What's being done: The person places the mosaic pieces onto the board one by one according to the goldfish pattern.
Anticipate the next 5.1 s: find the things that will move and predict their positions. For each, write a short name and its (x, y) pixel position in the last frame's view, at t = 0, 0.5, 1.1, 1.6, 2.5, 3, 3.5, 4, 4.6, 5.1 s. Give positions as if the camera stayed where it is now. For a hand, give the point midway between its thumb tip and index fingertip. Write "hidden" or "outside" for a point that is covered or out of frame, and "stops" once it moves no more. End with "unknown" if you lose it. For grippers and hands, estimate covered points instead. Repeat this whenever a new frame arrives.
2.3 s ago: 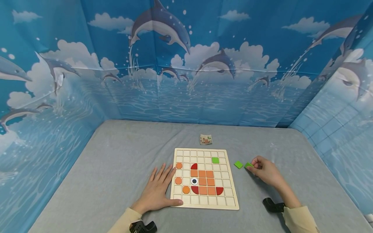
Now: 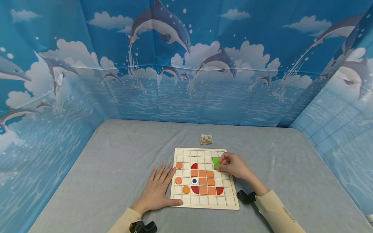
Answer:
green square tile: hidden hidden hidden hidden (239, 164) (238, 165) (236, 165) (232, 163) (225, 166) (224, 166)
right hand: (224, 165) (223, 165) (223, 166) (230, 163) (244, 164) (245, 167) (242, 165) (239, 163) (232, 164) (231, 165)

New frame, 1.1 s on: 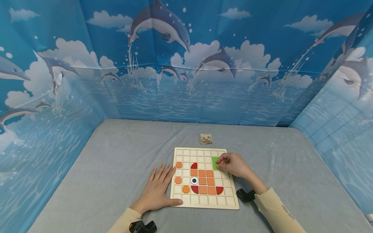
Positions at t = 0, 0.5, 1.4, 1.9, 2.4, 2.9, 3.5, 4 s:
green square tile: hidden hidden (238, 163) (238, 164) (235, 165) (232, 163) (225, 165) (224, 166)
right hand: (223, 165) (230, 163) (244, 164) (244, 167) (242, 165) (238, 163) (232, 164) (231, 164)

